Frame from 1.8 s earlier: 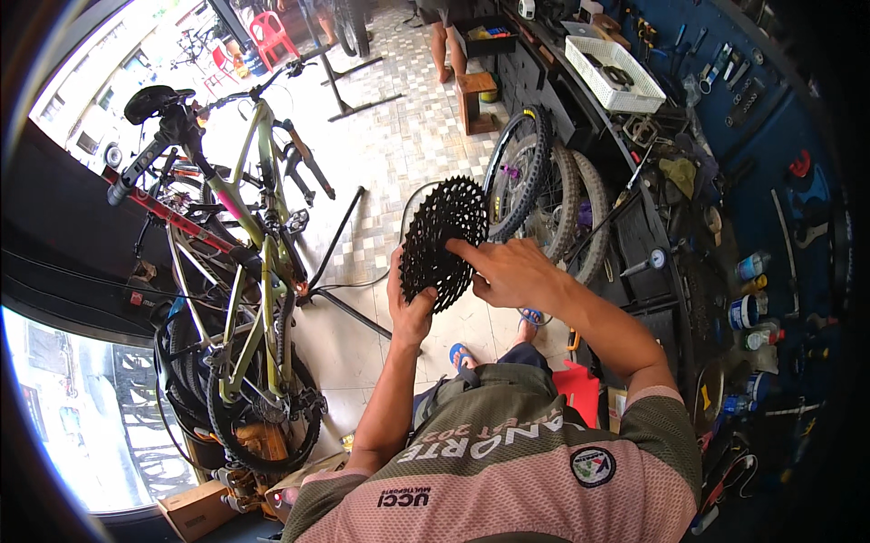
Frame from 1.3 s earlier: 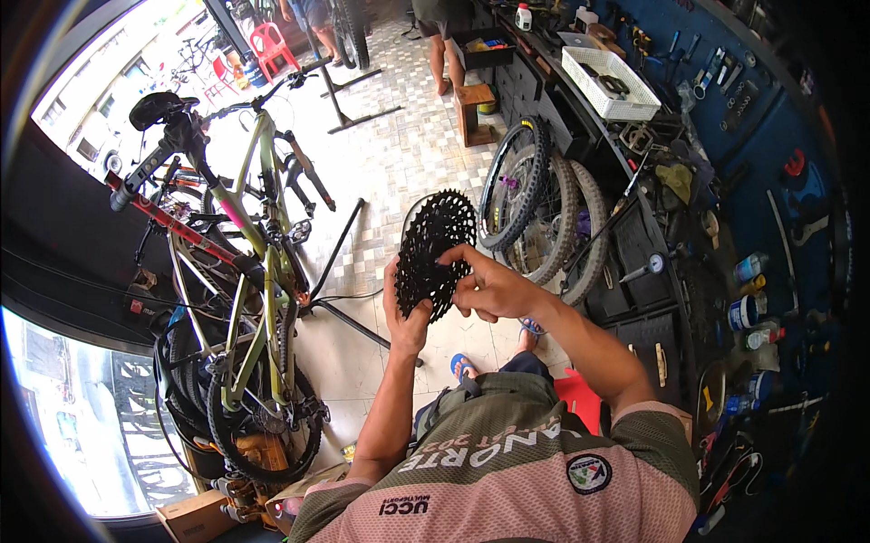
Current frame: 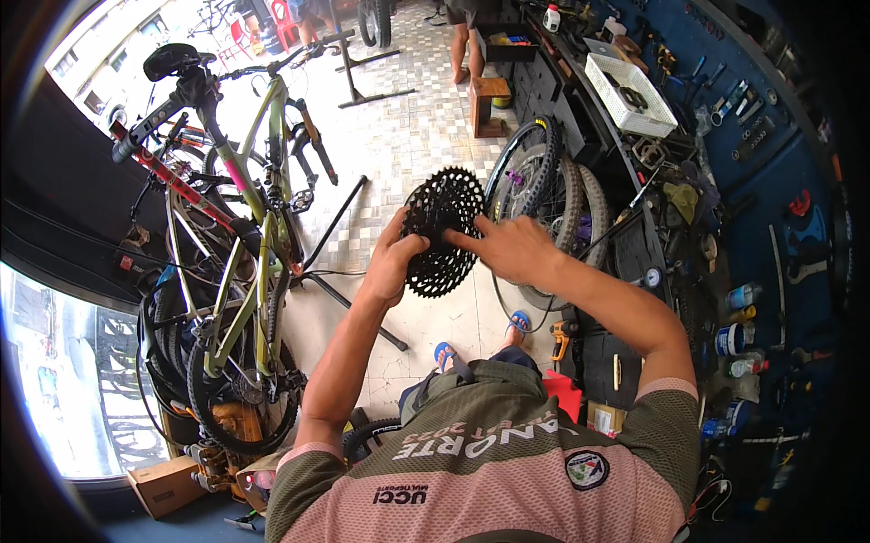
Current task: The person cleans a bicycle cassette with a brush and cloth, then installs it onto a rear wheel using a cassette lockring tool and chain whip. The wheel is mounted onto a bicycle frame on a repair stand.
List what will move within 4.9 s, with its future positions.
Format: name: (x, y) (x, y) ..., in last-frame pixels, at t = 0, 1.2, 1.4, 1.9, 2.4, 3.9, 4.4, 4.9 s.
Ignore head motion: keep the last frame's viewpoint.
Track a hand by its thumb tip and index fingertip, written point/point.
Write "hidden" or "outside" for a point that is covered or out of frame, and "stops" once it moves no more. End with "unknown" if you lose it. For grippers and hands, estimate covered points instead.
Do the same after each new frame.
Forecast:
black bicycle cassette: (442, 232) (441, 234) (441, 234) (452, 229) (441, 225) (433, 220) (475, 200) (579, 153)
left hand: (424, 243)/(429, 209) (426, 260)/(419, 216) (427, 260)/(419, 215) (434, 264)/(429, 214) (423, 253)/(418, 210) (420, 258)/(400, 215) (461, 222)/(447, 189) (573, 166)/(558, 138)
right hand: (482, 251)/(448, 231) (482, 264)/(452, 253) (477, 265)/(453, 236) (468, 273)/(454, 227) (484, 249)/(452, 226) (452, 269)/(436, 223) (497, 267)/(489, 206) (591, 222)/(585, 171)

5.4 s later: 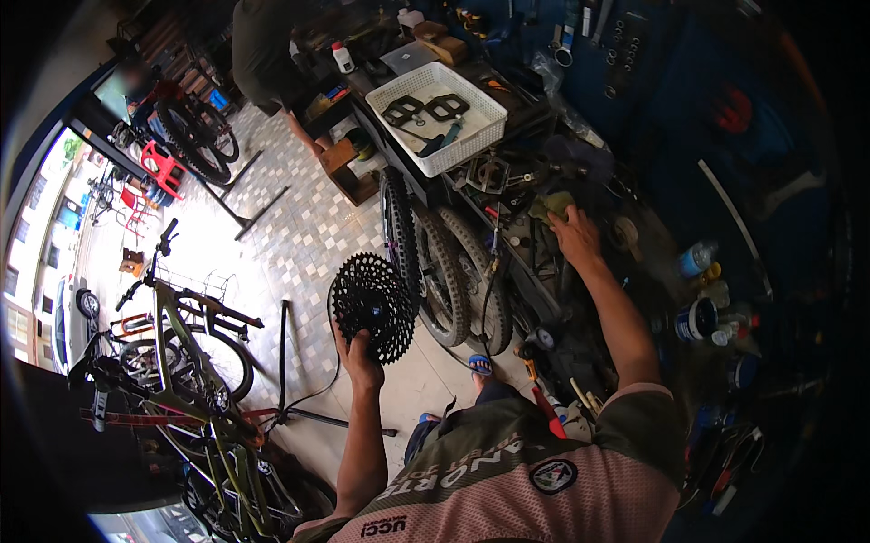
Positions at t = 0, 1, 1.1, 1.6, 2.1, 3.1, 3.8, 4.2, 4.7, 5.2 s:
black bicycle cassette: (372, 307) (376, 328) (374, 333) (374, 359) (330, 465) (336, 495) (374, 463) (426, 384) (433, 345) (401, 351)
rear wheel with knobby tire and purple hub: (401, 524) (401, 524) (401, 524) (401, 524) (401, 524) (432, 540) (399, 510) (370, 447) (362, 375) (361, 370)
olive green rag: (551, 206) (576, 221) (579, 217) (585, 211) (531, 228) stops
left hand: (363, 331)/(348, 304) (373, 348)/(353, 327) (373, 354)/(353, 334) (373, 377)/(357, 359) (328, 479)/(321, 457) outside (393, 528)/(378, 531) (364, 469)/(343, 468) (349, 394)/(333, 399) (351, 384)/(337, 390)
right hand: (555, 227)/(552, 213) (584, 232)/(604, 229) (590, 224)/(609, 230) (595, 219)/(614, 224) (463, 344)/(468, 316) (318, 488)/(317, 487) (380, 447)/(361, 445) (443, 361)/(422, 363) (444, 321)/(429, 330) (403, 332)/(394, 343)

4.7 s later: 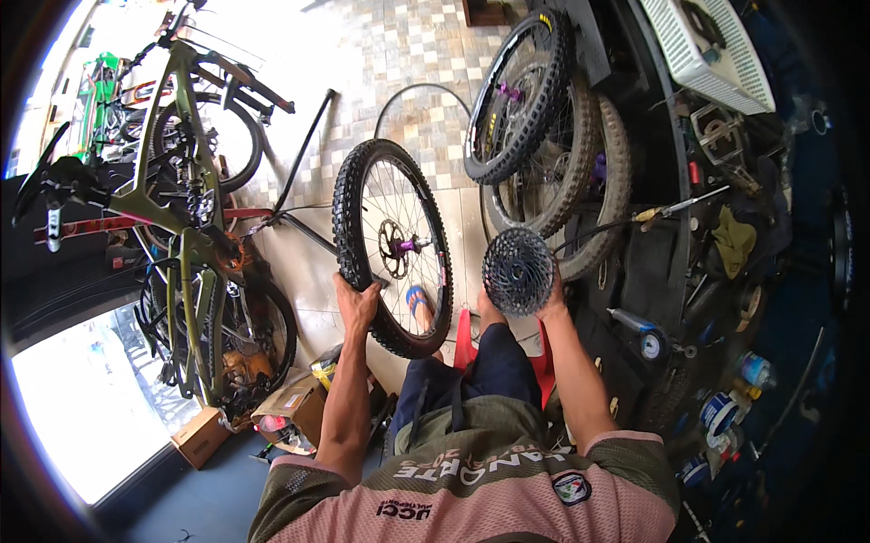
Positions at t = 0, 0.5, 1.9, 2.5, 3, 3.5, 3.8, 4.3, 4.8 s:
black bicycle cassette: (518, 271) (448, 230) (378, 227) (385, 257) (406, 279) (404, 280) (387, 286) (396, 282) (375, 267)
rear wheel with knobby tire and purple hub: (394, 248) (388, 233) (371, 249) (374, 259) (392, 277) (389, 274) (377, 282) (382, 276) (365, 261)
small cassette lockring tool: hidden hidden hidden hidden hidden hidden (658, 361) (656, 402) (589, 452)
left hand: (376, 284)/(350, 280) (375, 257)/(353, 255) (324, 246)/(311, 250) (327, 244)/(320, 245) (347, 267)/(345, 263) (353, 273)/(351, 270) (335, 322)/(335, 292) (338, 294)/(341, 270) (324, 246)/(320, 238)
right hand: (550, 252)/(522, 249) (463, 210)/(443, 216) (406, 230)/(429, 220) (507, 394)/(520, 387) (561, 414)/(569, 406) (661, 369)/(663, 373) (657, 375)/(664, 373) (673, 402)/(676, 390) (624, 454)/(615, 436)

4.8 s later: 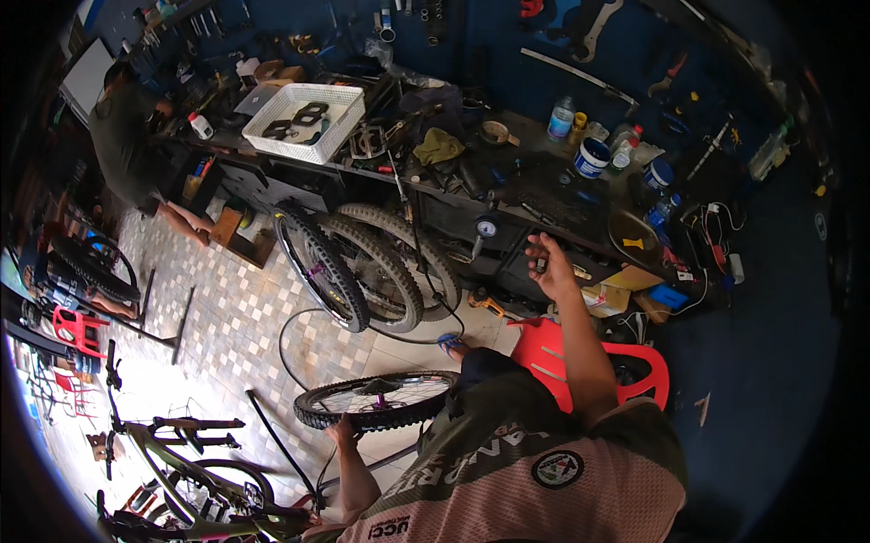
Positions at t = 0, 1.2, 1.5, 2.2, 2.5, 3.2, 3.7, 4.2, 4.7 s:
black bicycle cassette: (377, 388) (376, 330) (377, 334) (375, 334) (375, 338) (375, 362) (374, 362) (376, 355) (375, 346)
rear wheel with knobby tire and purple hub: (378, 400) (378, 340) (379, 344) (377, 344) (376, 347) (374, 372) (377, 372) (379, 366) (378, 356)
black rag: (435, 119) (435, 119) (442, 112) (455, 48) (451, 76) (451, 76) (451, 76) (451, 76) hidden
dark-handled hammer: hidden (455, 130) (455, 130) (455, 130) (445, 118) (420, 1) outside outside outside
left hand: (340, 408)/(338, 413) (365, 359)/(353, 362) (361, 364)/(355, 364) (345, 357)/(344, 365) (356, 363)/(349, 367) (352, 388)/(337, 393) (355, 382)/(337, 398) (349, 375)/(339, 393) (349, 371)/(348, 387)
right hand: (545, 232)/(532, 240) (492, 91)/(507, 85) (440, 98)/(449, 84) (461, 48)/(472, 49) (439, 121)/(451, 116) (416, 4)/(420, 3) outside outside (423, 66)/(423, 53)

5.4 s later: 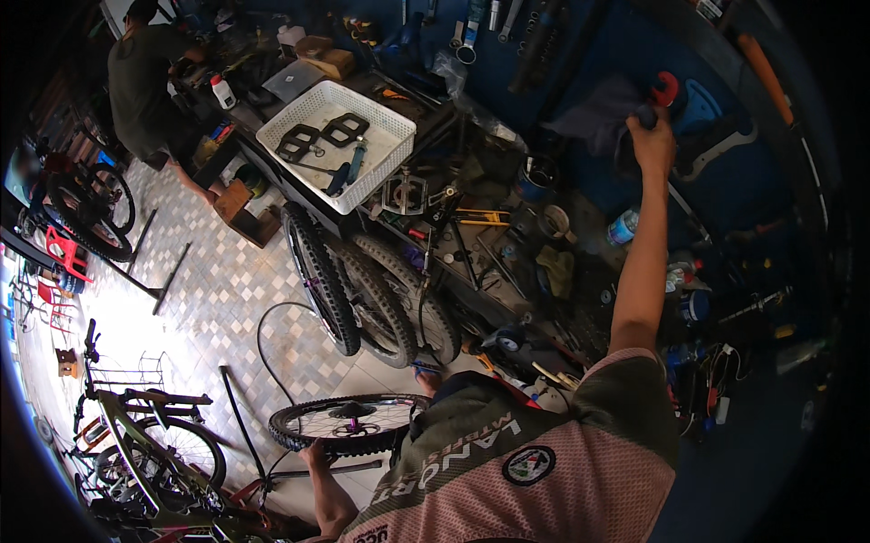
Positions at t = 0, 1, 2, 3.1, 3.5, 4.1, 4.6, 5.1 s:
black bicycle cassette: (352, 410) (355, 413) (354, 421) (411, 426) stops
rear wheel with knobby tire and purple hub: (352, 422) (357, 427) (358, 432) (426, 434) stops
small cassette lockring tool: hidden hidden hidden hidden (336, 430) (371, 426) stops
blue-gray cloth: (601, 118) (587, 213) hidden hidden hidden hidden hidden hidden
large adjustable wrench: hidden hidden (517, 283) (332, 442) (324, 422) (332, 394) (343, 403) (364, 406)
left hand: (318, 431)/(314, 440) (323, 440)/(317, 443) (310, 462)/(320, 457) (337, 464)/(349, 451) (335, 429)/(338, 426) (370, 425)/(369, 425) stops
right hand: (630, 114)/(647, 108) (461, 195)/(479, 193) (499, 311)/(498, 308) (331, 451)/(338, 453) (326, 435)/(324, 431) (336, 402)/(335, 399) (341, 409)/(346, 406) (357, 410)/(370, 407)

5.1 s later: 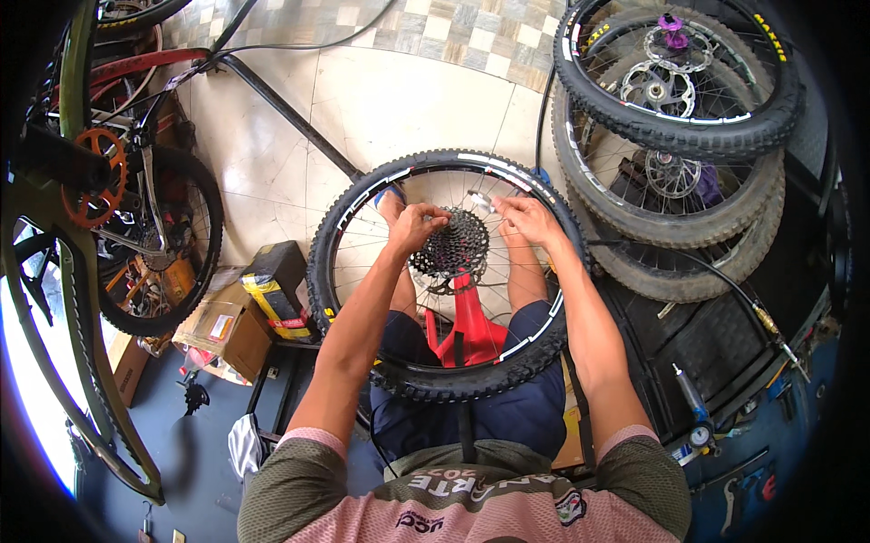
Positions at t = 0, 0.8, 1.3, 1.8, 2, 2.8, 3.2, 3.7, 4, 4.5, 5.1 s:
large adjustable wrench: (506, 212) (485, 216) (483, 210) (478, 231) (430, 254) (451, 257) (491, 214) (488, 199) (475, 249) (466, 259) (487, 229)
left hand: (446, 219)/(445, 217) (443, 219)/(420, 210) (444, 213)/(421, 206) stops
right hand: (492, 203)/(502, 218) (463, 214)/(474, 223) (453, 213)/(469, 220) (451, 223)/(464, 234) (419, 255)/(420, 255) (447, 280)/(456, 248) (488, 211)/(484, 209) (489, 204)/(484, 203) (471, 259)/(476, 250) (463, 266)/(470, 260) (483, 245)/(483, 238)

